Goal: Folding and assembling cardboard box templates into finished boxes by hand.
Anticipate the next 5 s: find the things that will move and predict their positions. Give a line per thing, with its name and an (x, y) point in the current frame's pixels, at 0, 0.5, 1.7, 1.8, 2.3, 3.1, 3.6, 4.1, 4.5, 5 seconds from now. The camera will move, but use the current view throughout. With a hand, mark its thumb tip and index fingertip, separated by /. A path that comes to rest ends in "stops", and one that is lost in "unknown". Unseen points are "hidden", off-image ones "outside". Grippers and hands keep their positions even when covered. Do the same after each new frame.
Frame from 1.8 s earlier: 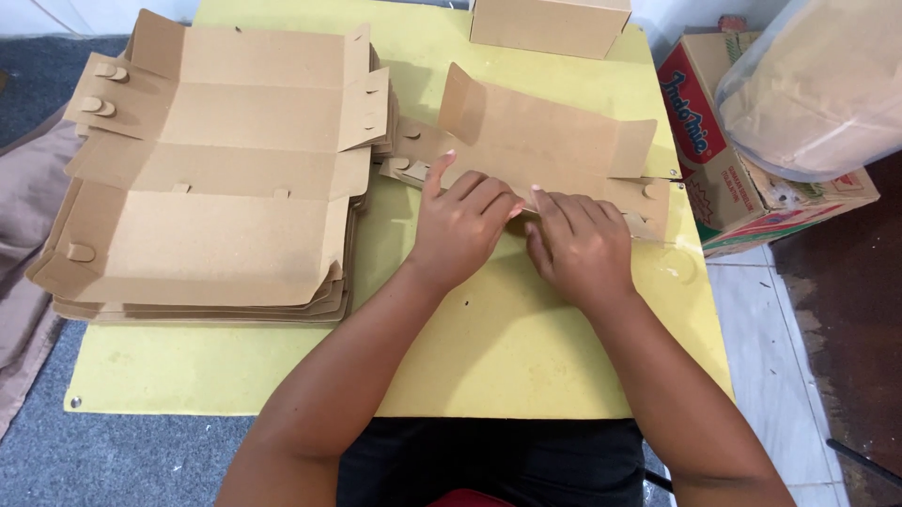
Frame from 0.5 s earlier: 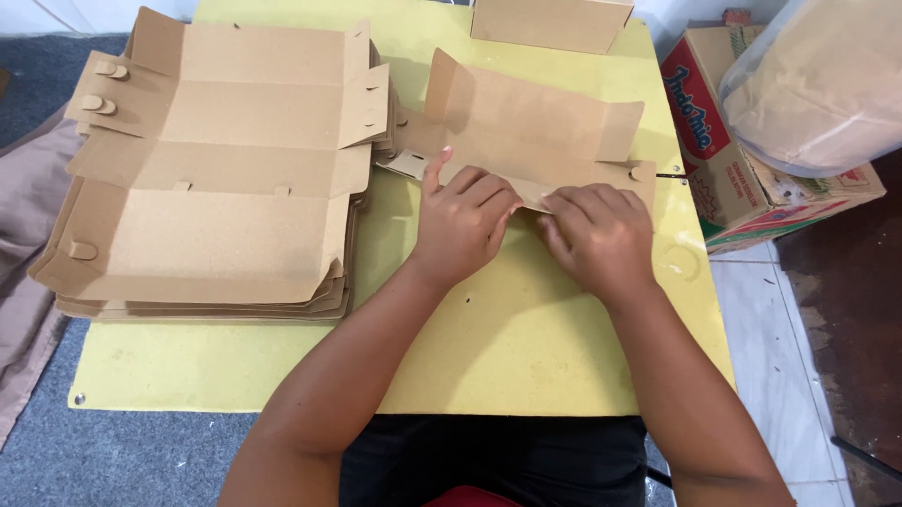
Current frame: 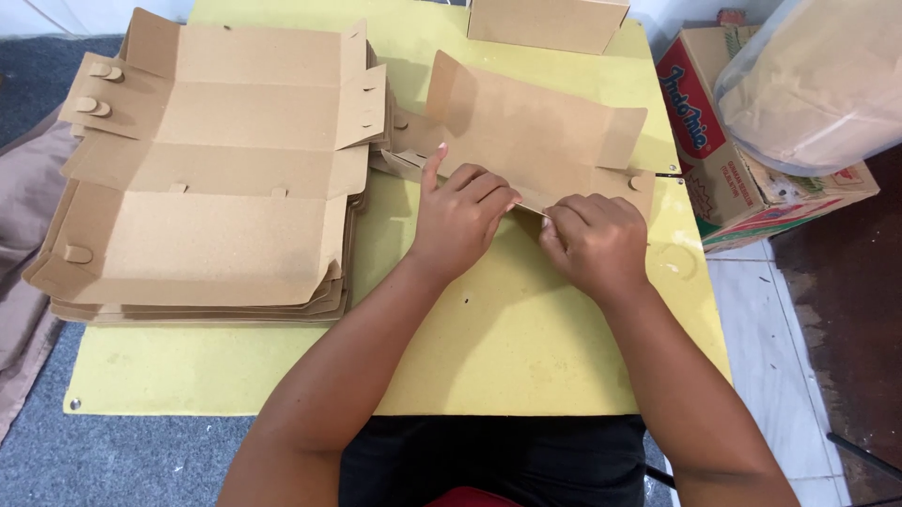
brown cardboard box template: (524, 155) (536, 152) (551, 155) (550, 161) (550, 194) (555, 254) (542, 263) (535, 260) (534, 258) (533, 236)
left hand: (518, 196)/(511, 199) (522, 194)/(518, 195) (486, 206)/(495, 190) (478, 206)/(489, 190) (506, 219)/(489, 178) (489, 225)/(526, 216) (498, 241)/(488, 210) (497, 230)/(495, 204) (490, 212)/(484, 177) (508, 139)/(500, 143)
right hand: (552, 218)/(553, 216) (562, 212)/(565, 214) (517, 254)/(519, 253) (518, 249)/(514, 247) (546, 255)/(543, 221) (562, 230)/(548, 203) (550, 252)/(554, 216) (541, 192)/(549, 161) (544, 196)/(554, 169) (554, 151)/(567, 149)

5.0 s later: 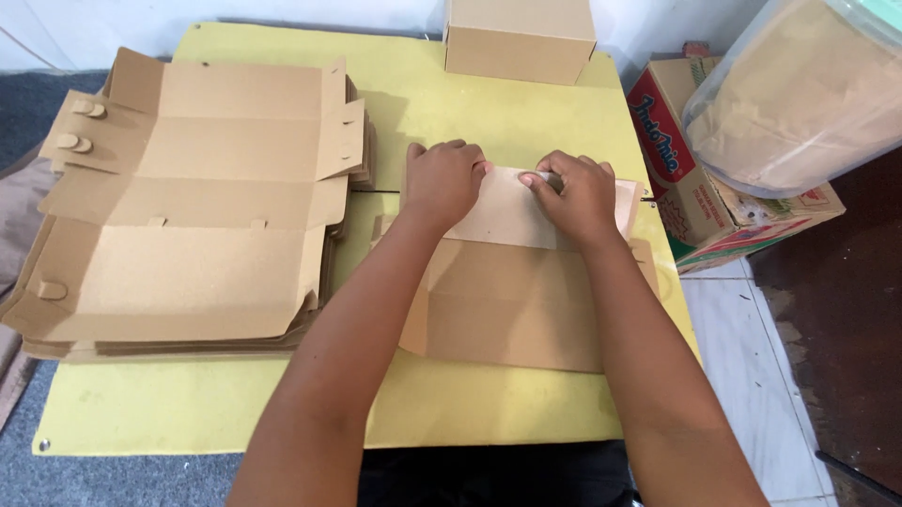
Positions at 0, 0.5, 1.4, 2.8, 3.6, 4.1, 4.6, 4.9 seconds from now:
left hand: (483, 168)/(475, 172) (479, 177)/(476, 173) (463, 168)/(453, 167) (470, 176)/(459, 188) (489, 183)/(491, 183) (465, 176)/(462, 176) (472, 169)/(456, 182) (465, 171)/(461, 171)
right hand: (526, 179)/(539, 177) (518, 174)/(523, 173) (510, 175)/(516, 185) (538, 174)/(545, 194) (513, 183)/(517, 187) (546, 183)/(548, 186) (537, 183)/(536, 186) (534, 178)/(541, 189)

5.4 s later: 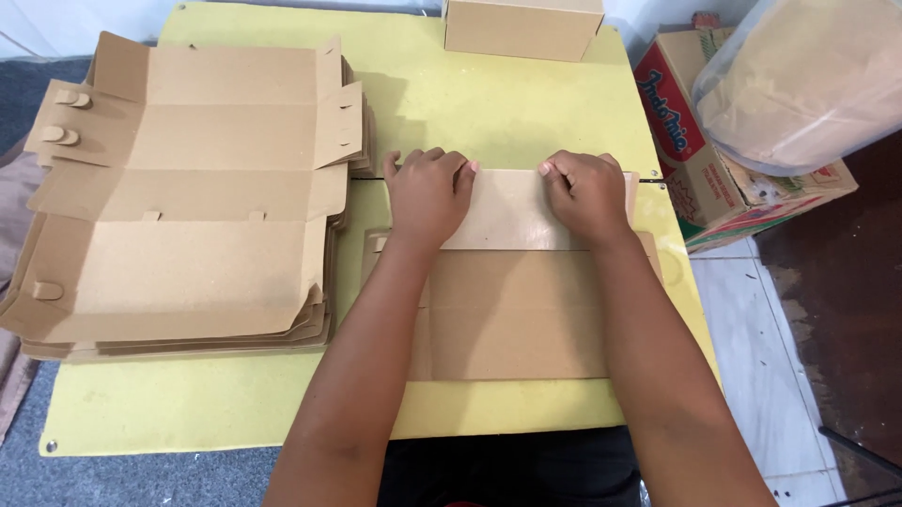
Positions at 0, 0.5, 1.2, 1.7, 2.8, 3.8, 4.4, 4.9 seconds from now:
brown cardboard box template: (510, 268) (518, 270) (517, 268) (528, 227) (516, 177) (515, 193) (520, 176) (514, 179)
left hand: (466, 170)/(463, 172) (506, 178)/(503, 176) (482, 164)/(476, 172) (517, 197)/(514, 188) (466, 270)/(477, 221) (468, 203)/(465, 195) (472, 211)/(473, 137) (483, 215)/(472, 129)
right hand: (545, 165)/(549, 180) (542, 173)/(543, 180) (552, 171)/(561, 162) (556, 125)/(566, 98) (564, 258)/(552, 223) (567, 213)/(585, 188) (559, 227)/(577, 142) (568, 243)/(565, 168)

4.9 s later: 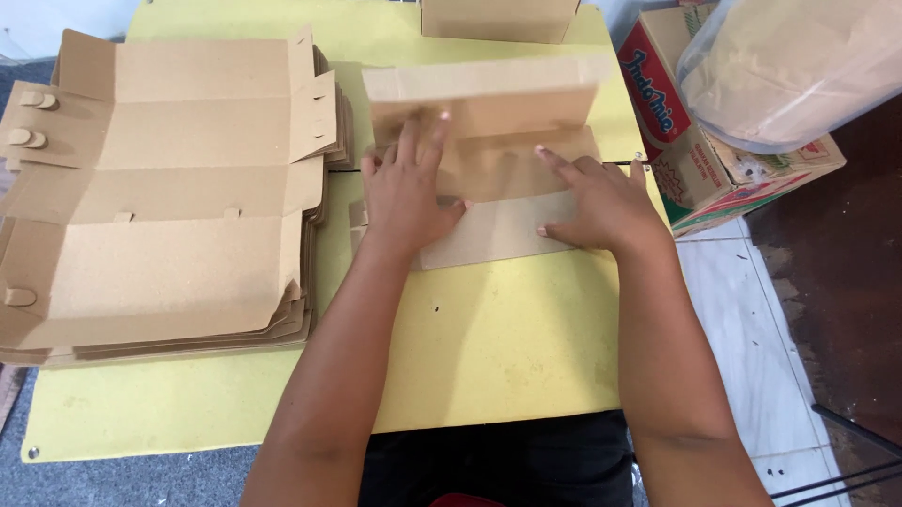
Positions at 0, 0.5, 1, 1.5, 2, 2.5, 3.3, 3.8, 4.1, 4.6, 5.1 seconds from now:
brown cardboard box template: (490, 169) (485, 180) (484, 167) (487, 144) (495, 138) (495, 130) (490, 125) (493, 122) (477, 127) stops
left hand: (461, 207)/(445, 120) (461, 194)/(446, 156) (472, 214)/(469, 182) (483, 206)/(489, 184) (500, 186)/(498, 185) (487, 178)/(476, 175) (472, 173)/(470, 163) (465, 170)/(461, 165) (479, 176)/(473, 179) (453, 163)/(444, 160) (446, 163)/(437, 170)
right hand: (548, 232)/(543, 155) (511, 210)/(509, 175) (501, 273)/(491, 226) (520, 197)/(521, 184) (514, 190)/(518, 192) (521, 183)/(524, 187) (514, 175)/(511, 178) (544, 175)/(540, 173) (521, 185)/(512, 176) (558, 170)/(539, 159) (555, 170)/(554, 166)

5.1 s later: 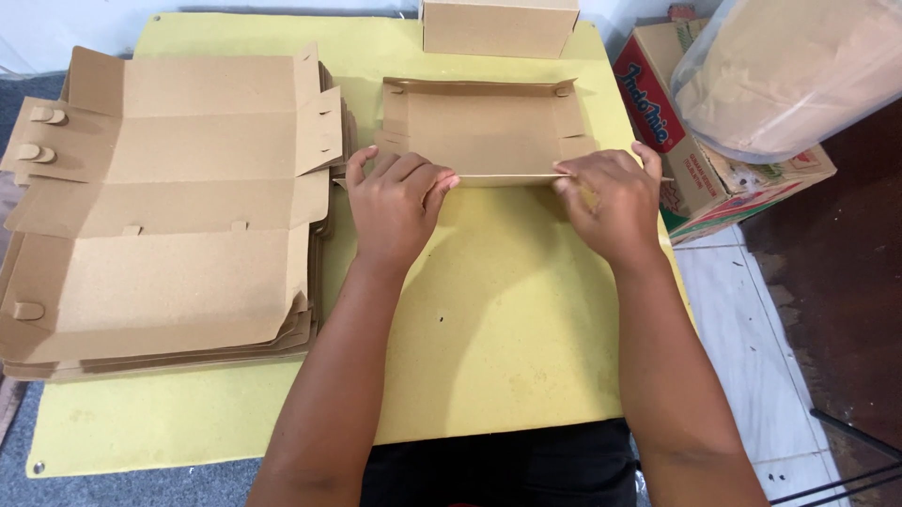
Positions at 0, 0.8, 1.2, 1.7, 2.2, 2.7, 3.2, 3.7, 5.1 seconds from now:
brown cardboard box template: (486, 135) (475, 142) (491, 143) (500, 143) (496, 138) (509, 218) (503, 215) (499, 209) (501, 172)
left hand: (454, 174)/(444, 181) (496, 193)/(491, 197) (486, 188)/(481, 185) (483, 190)/(477, 191) (473, 188)/(461, 190) (476, 195)/(463, 191) (469, 210)/(468, 169) (476, 201)/(463, 169) (497, 196)/(486, 181)
right hand: (560, 180)/(558, 176) (521, 201)/(520, 196) (535, 190)/(540, 197) (530, 194)/(532, 200) (570, 182)/(568, 181) (554, 183)/(568, 198) (534, 210)/(528, 175) (528, 204)/(520, 171) (528, 202)/(526, 206)

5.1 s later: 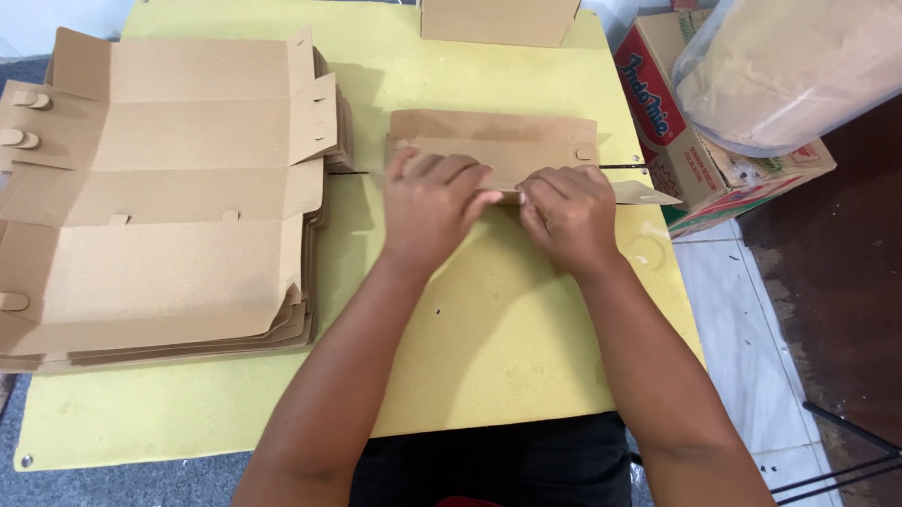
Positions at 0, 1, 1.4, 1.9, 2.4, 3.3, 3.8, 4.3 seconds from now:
brown cardboard box template: (500, 162) (502, 160) (509, 160) (531, 157) (538, 166) (527, 162) (509, 154) (500, 146)
left hand: (497, 187)/(485, 171) (474, 205)/(477, 199) (451, 203)/(461, 207) (472, 187)/(475, 184) (497, 191)/(492, 194) (497, 194)/(492, 195) (487, 183)/(476, 188) (488, 180)/(482, 187)
right hand: (528, 193)/(525, 198) (513, 197)/(511, 196) (506, 200)/(507, 181) (522, 190)/(518, 184) (512, 200)/(511, 200) (515, 195)/(509, 200) (528, 189)/(528, 187) (510, 196)/(510, 179)

